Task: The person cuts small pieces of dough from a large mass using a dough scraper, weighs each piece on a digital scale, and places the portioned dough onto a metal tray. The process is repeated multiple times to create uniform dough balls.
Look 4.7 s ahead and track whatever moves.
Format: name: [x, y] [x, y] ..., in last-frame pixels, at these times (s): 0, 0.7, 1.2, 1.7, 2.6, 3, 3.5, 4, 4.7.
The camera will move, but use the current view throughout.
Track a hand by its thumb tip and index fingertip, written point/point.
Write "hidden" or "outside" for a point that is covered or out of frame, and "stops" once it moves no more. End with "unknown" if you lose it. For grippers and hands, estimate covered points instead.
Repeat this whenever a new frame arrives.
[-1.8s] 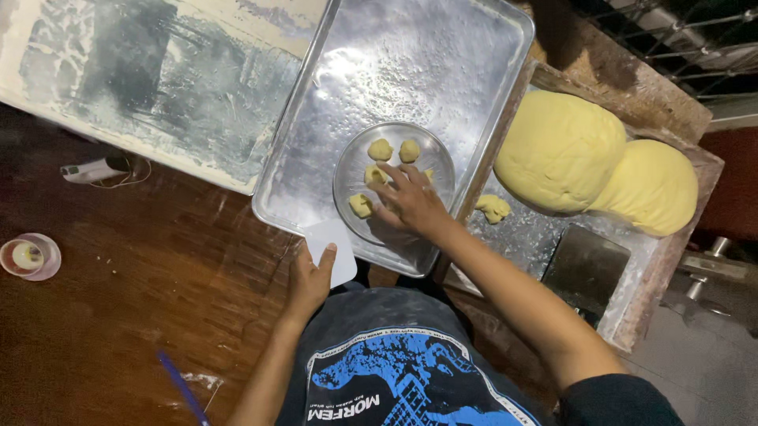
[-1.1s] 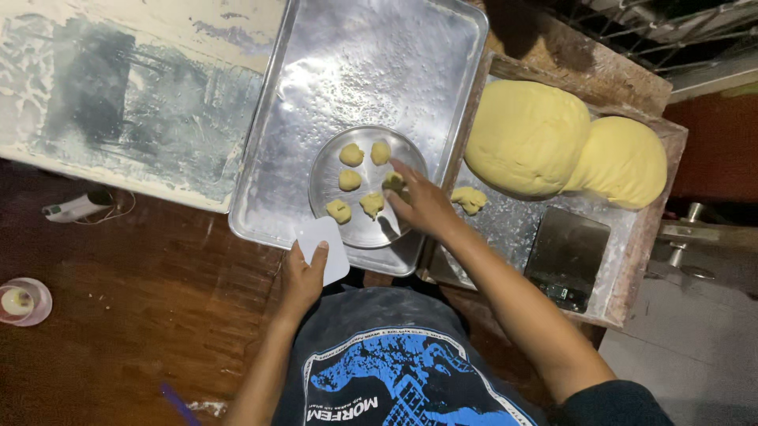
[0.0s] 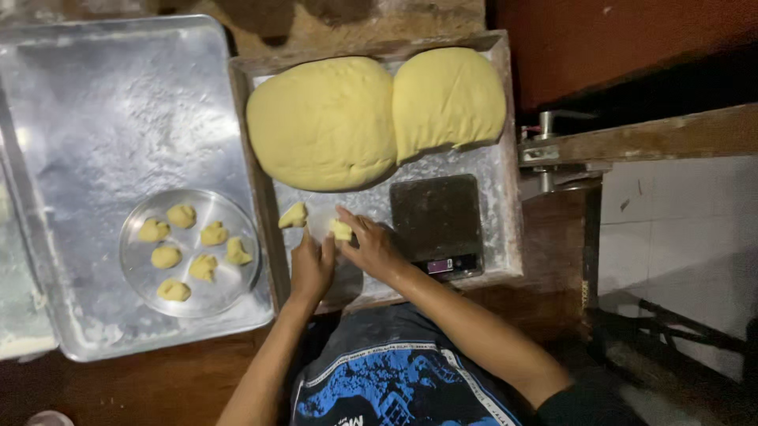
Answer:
white plastic dough scraper: [321, 224] [351, 229] [368, 231] [438, 220] [283, 272] [290, 256] [273, 257] [243, 325] [263, 282]
small squarish dough piece: [341, 230] [430, 214] stops
left hand: [331, 233]/[327, 236] [351, 226]/[343, 238] [371, 230]/[362, 236] [423, 232]/[431, 218] [285, 268]/[282, 275] [292, 253]/[287, 257] [274, 253]/[271, 263] [241, 323]/[235, 327] [265, 278]/[258, 279]
right hand: [345, 240]/[333, 212] [445, 228]/[455, 185] [454, 227]/[450, 216] [450, 237]/[444, 233] [291, 215]/[282, 205] [334, 227]/[333, 202] [341, 226]/[345, 224] [289, 240]/[288, 217] [365, 223]/[359, 200]

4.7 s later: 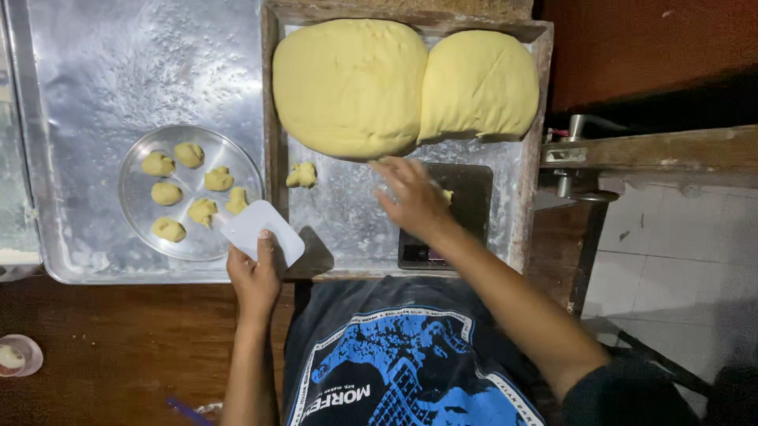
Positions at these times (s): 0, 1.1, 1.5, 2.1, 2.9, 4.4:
white plastic dough scraper: [263, 234] [108, 269] [92, 258] [90, 268] [227, 219] [298, 196]
small squarish dough piece: [447, 196] [446, 182] [347, 195] [227, 232] stops
small irregular dough piece: [302, 175] [302, 175] [302, 175] [302, 175] [296, 181] [390, 197]
left hand: [265, 230]/[257, 231] [105, 264]/[113, 266] [88, 251]/[97, 254] [85, 262]/[89, 265] [227, 216]/[228, 224] [297, 203]/[287, 191]
right hand: [375, 194]/[373, 169] [431, 185]/[443, 171] [322, 205]/[338, 187] [208, 262]/[200, 224] [308, 196]/[300, 188] [390, 219]/[402, 189]

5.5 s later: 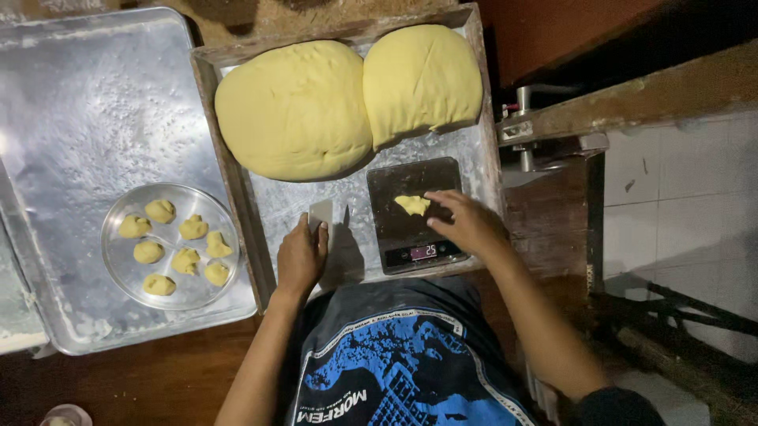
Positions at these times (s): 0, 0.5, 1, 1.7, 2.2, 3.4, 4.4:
white plastic dough scraper: [320, 220] [319, 230] [307, 237] [177, 311] [71, 355] [75, 335] [94, 321]
small irregular dough piece: [412, 205] [399, 200] [388, 196] [379, 189] [184, 299] [193, 291] [193, 291]
left hand: [324, 228]/[311, 221] [321, 237]/[307, 230] [308, 244]/[298, 236] [175, 312]/[182, 309] [60, 355]/[71, 353] [63, 335]/[76, 328] [87, 319]/[98, 319]
right hand: [434, 227]/[426, 197] [402, 207]/[401, 199] [392, 189]/[384, 183] [378, 202]/[384, 179] [181, 305]/[185, 298] [174, 286]/[175, 270] [160, 329]/[146, 315]

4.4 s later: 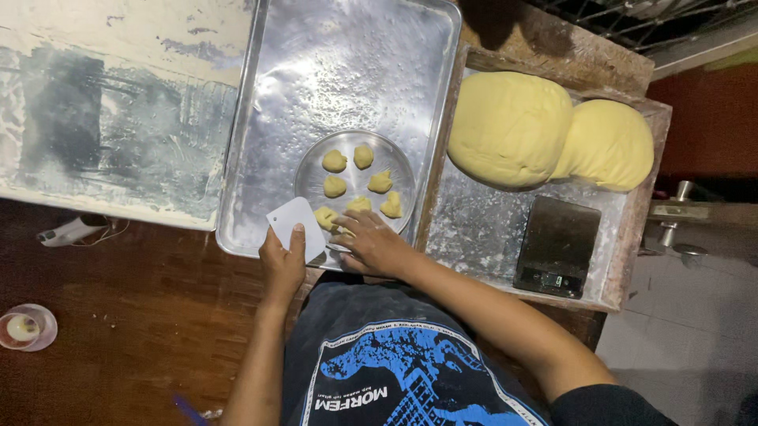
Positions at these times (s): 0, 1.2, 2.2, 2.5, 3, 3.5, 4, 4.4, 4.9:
white plastic dough scraper: [296, 228] [280, 223] [362, 191] [545, 196] [611, 176] [594, 187] [591, 174] [578, 200] [553, 220]
left hand: [298, 224]/[293, 228] [281, 217]/[275, 222] [368, 190]/[359, 195] [546, 203]/[540, 199] [607, 186]/[601, 181] [580, 186]/[581, 186] [591, 183]/[585, 169] [586, 201]/[569, 204] [563, 220]/[546, 226]
right hand: [343, 259]/[333, 242] [352, 204]/[356, 169] [489, 211]/[497, 196] [566, 192]/[563, 188] [522, 164]/[517, 169] [585, 192]/[577, 191] [592, 219]/[580, 213] [584, 237]/[586, 218] [582, 245]/[582, 220]

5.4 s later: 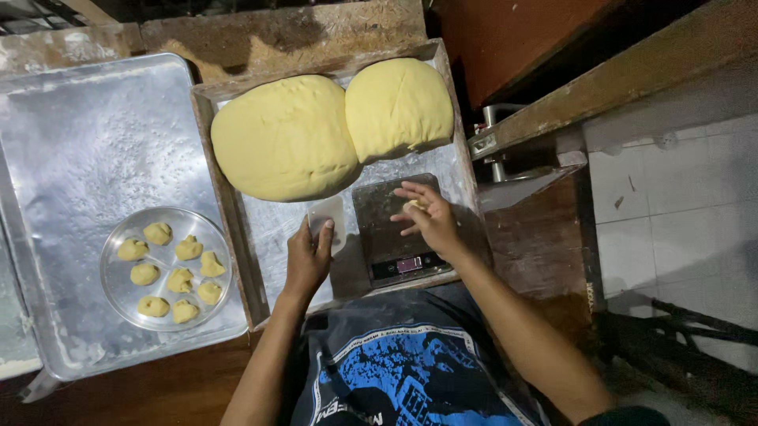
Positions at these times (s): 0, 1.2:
white plastic dough scraper: [327, 224] [368, 173]
left hand: [329, 219]/[326, 227] [380, 186]/[378, 169]
right hand: [407, 207]/[404, 183] [415, 139]/[417, 147]

